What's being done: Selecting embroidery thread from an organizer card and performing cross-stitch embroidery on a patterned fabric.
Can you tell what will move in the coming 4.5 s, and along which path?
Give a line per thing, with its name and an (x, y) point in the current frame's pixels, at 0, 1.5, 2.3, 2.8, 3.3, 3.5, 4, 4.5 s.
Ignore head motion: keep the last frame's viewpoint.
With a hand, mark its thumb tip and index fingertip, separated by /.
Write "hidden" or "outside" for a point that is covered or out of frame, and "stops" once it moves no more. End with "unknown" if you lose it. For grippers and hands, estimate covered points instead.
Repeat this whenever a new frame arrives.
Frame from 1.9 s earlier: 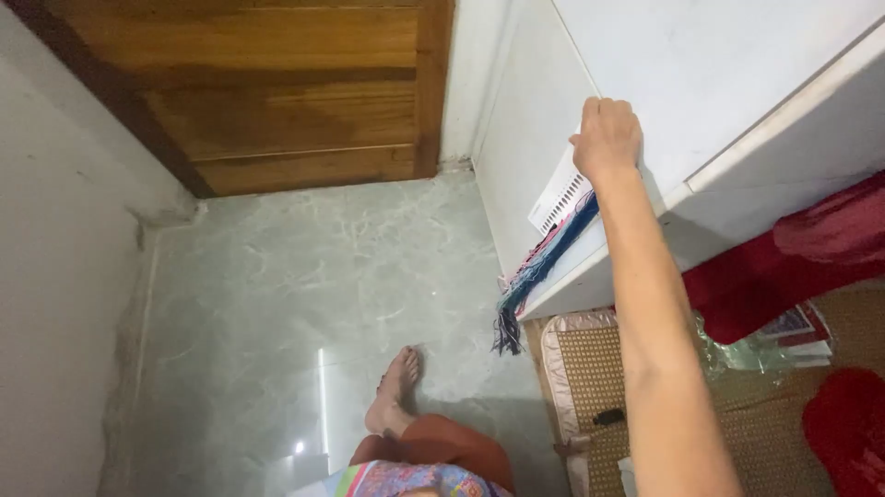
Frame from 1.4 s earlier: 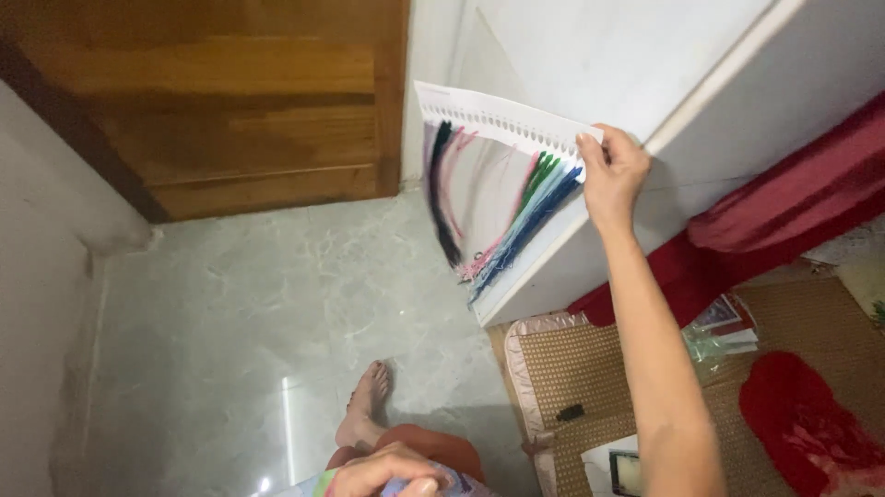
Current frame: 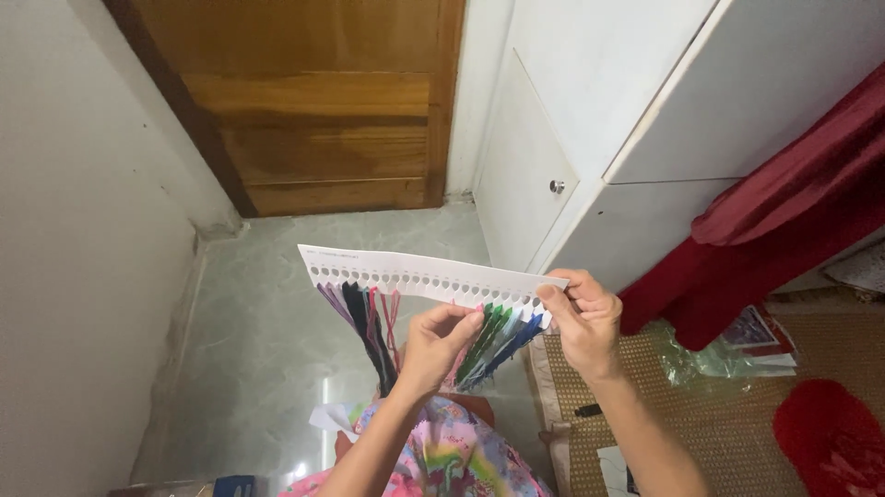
white thread organizer card with colored floss: (429, 286) (414, 311) (415, 308) (458, 279) (484, 265) (474, 269) (436, 305) (423, 310)
pink embroidery thread strand: hidden hidden (441, 343) (414, 345) (355, 369) (402, 365) hidden hidden
left hand: (483, 319)/(480, 316) (459, 343)/(457, 337) (427, 342)/(430, 346) (360, 386)/(367, 394) (168, 440)/(160, 429) (266, 423)/(267, 363) (449, 348)/(456, 336) (464, 362)/(458, 350)
right hand: (542, 287)/(542, 284) (519, 308)/(521, 306) (513, 309)/(512, 297) (553, 292)/(556, 279) (571, 288)/(579, 277) (564, 295)/(568, 287) (547, 330)/(551, 316) (536, 334)/(540, 321)

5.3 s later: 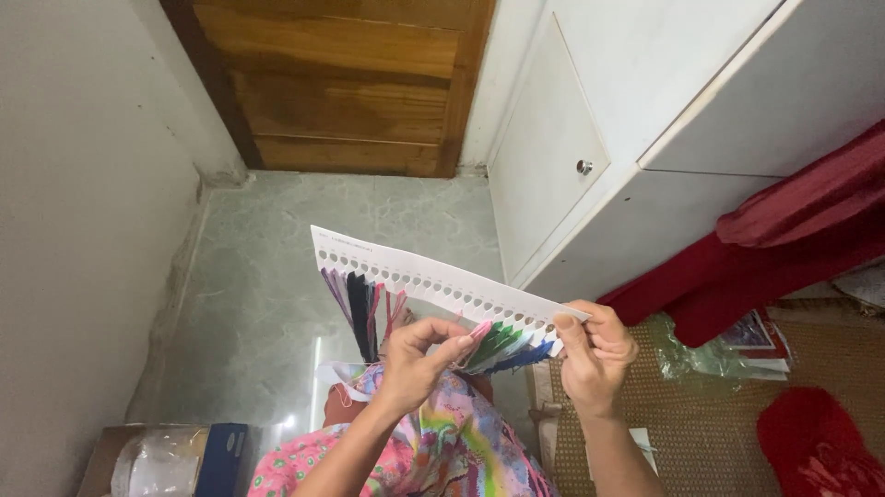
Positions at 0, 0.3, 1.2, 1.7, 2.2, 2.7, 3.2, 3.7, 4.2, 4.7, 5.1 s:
white thread organizer card with colored floss: (442, 291) (445, 293) (505, 246) (565, 212) (602, 154) (587, 141) (576, 176) (556, 174) stops
pink embroidery thread strand: (473, 335) (467, 340) (419, 343) (388, 368) (360, 390) (335, 410) (335, 398) (377, 369) (441, 323) (447, 300) (414, 328)
left hand: (466, 343)/(467, 340) (455, 350)/(451, 352) (305, 411)/(307, 413) unknown
right hand: (562, 322)/(565, 311) (560, 321)/(566, 309) (601, 288)/(609, 280) (639, 245)/(641, 247) (639, 167)/(639, 171) (610, 139)/(607, 137) (600, 146)/(613, 128) (485, 254)/(486, 225) (523, 318)/(516, 321) (674, 299)/(673, 293) (663, 323)/(664, 321)

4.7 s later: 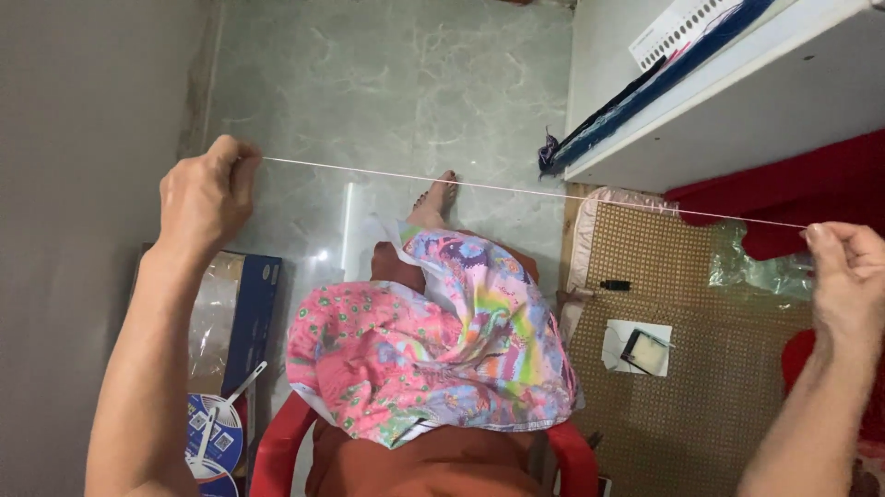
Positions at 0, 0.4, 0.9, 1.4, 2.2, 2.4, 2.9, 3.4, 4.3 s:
white thread organizer card with colored floss: (684, 39) (684, 39) (684, 39) (684, 39) (684, 39) (684, 39) (684, 39) (684, 39) outside
pink embroidery thread strand: (532, 192) (478, 218) (593, 301) (453, 295) (460, 290) (462, 289) (467, 285) (470, 159) (422, 116)
colorful patterned cross-stitch fabric: (436, 342) (436, 342) (436, 342) (439, 337) (421, 343) (422, 340) (429, 316) stops
left hand: (245, 164)/(246, 161) (180, 188)/(178, 186) (320, 290)/(323, 284) (392, 383)/(389, 377) (217, 356)/(217, 351) (216, 355)/(218, 350) (117, 224)/(117, 220) (221, 47)/(226, 48) (450, 51)/(450, 62)
right hand: (817, 233)/(819, 226) (774, 257)/(776, 255) (713, 316)/(714, 311) (546, 356)/(544, 355) (569, 352)/(567, 356) (592, 352)/(590, 352) (784, 313)/(769, 310) (743, 230)/(749, 213) outside

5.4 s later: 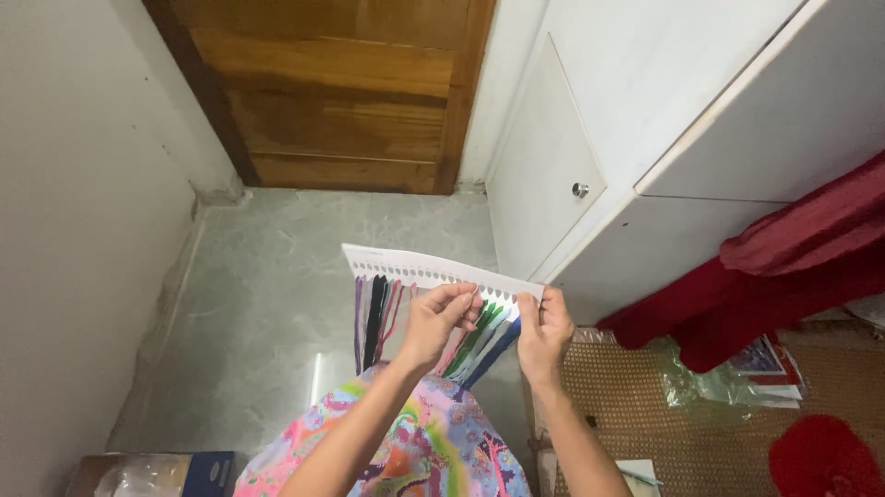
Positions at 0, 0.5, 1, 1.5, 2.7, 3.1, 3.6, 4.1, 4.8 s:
white thread organizer card with colored floss: (440, 279) (425, 295) (426, 294) (426, 299) (457, 297) (443, 280) (448, 253) (486, 239) (517, 268)
pink embroidery thread strand: hidden hidden hidden hidden (479, 322) (519, 313) hidden hidden hidden
left hand: (470, 296)/(474, 290) (469, 316)/(456, 314) (463, 311)/(447, 313) (468, 317)/(454, 317) (449, 316)/(443, 323) (424, 282)/(422, 294) (440, 255)/(432, 267) (512, 270)/(501, 280) (524, 325)/(503, 317)
right hand: (524, 292)/(523, 296) (510, 312)/(507, 313) (511, 315)/(509, 315) (503, 325)/(500, 323) (495, 315)/(494, 321) (583, 323)/(581, 322) (584, 343)/(605, 328) (525, 313)/(519, 300) (588, 293)/(572, 295)

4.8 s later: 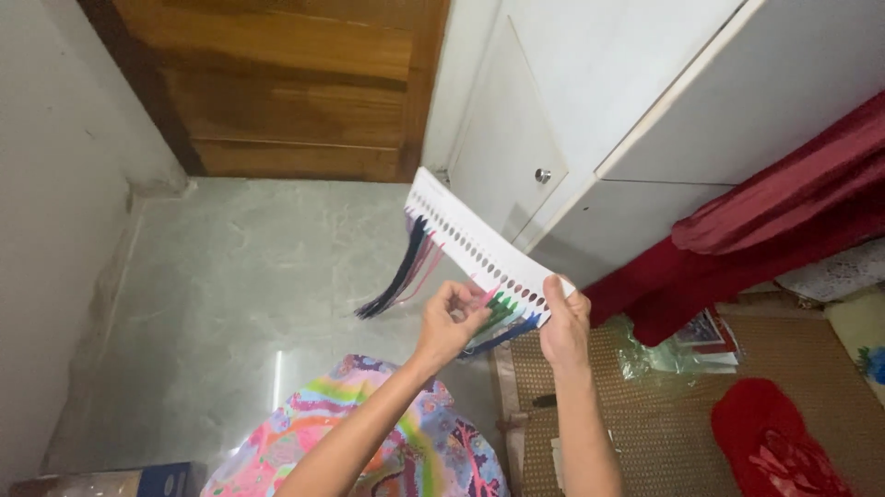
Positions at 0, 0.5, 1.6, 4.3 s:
white thread organizer card with colored floss: (481, 255) (460, 270) (444, 283) (551, 146)
left hand: (489, 310)/(469, 303) (464, 316)/(471, 321) (476, 343)/(472, 342) (14, 391)/(24, 378)
right hand: (551, 275)/(536, 278) (537, 285)/(520, 288) (520, 297)/(503, 303) (589, 177)/(586, 172)

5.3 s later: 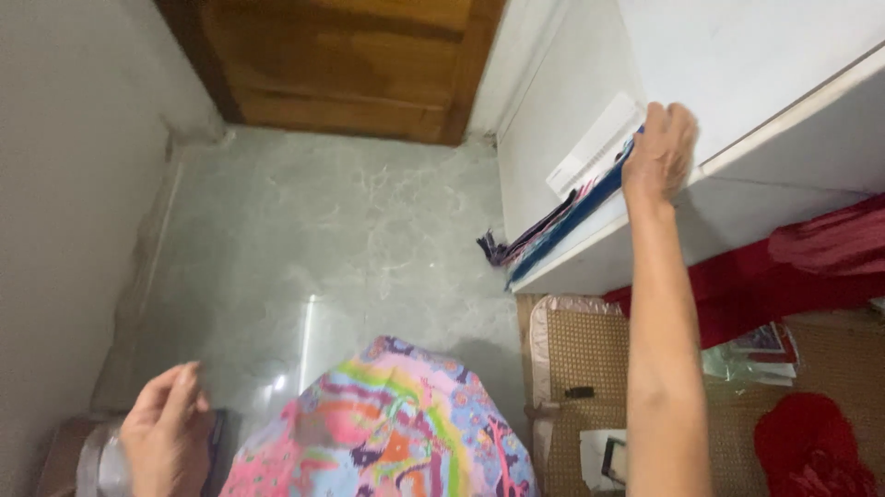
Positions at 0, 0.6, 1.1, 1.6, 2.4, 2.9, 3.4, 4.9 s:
white thread organizer card with colored floss: (599, 155) (543, 344) stops
colorful patterned cross-stitch fabric: (380, 428) (380, 428) (380, 428) (380, 428) (380, 428) (380, 428) (380, 428) (349, 414)
left hand: (188, 380)/(192, 369) outside outside outside outside unknown
right hand: (645, 135)/(652, 112) outside outside outside outside unknown

